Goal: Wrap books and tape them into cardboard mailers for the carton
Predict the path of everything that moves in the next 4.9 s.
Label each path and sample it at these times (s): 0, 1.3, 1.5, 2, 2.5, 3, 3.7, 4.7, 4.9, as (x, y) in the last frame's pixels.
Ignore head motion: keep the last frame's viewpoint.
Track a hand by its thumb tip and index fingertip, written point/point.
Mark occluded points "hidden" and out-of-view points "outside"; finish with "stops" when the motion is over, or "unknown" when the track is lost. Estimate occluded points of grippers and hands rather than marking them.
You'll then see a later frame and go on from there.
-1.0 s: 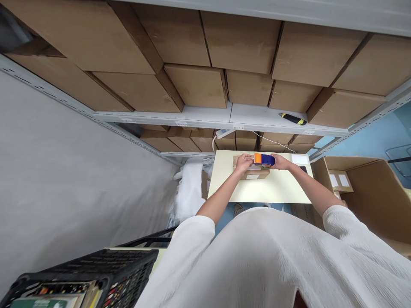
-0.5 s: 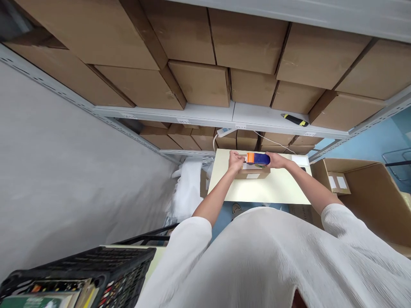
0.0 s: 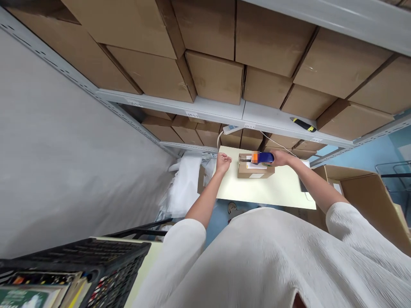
orange and blue tape dispenser: (263, 157) (259, 159) (259, 159) (286, 161) (283, 165) (280, 167) (275, 121) (272, 117) (272, 117)
left hand: (231, 161)/(225, 156) (237, 162)/(236, 159) (245, 166)/(246, 157) (246, 168)/(248, 159) (245, 168)/(247, 159) (247, 170)/(248, 159) (245, 167)/(248, 158) (279, 173)/(284, 170) (287, 176)/(291, 172)
right hand: (267, 166)/(268, 159) (265, 165)/(264, 158) (266, 165)/(264, 158) (295, 167)/(291, 161) (291, 173)/(287, 165) (284, 174)/(282, 167) (279, 127)/(279, 121) (308, 181)/(307, 175) (305, 183)/(303, 176)

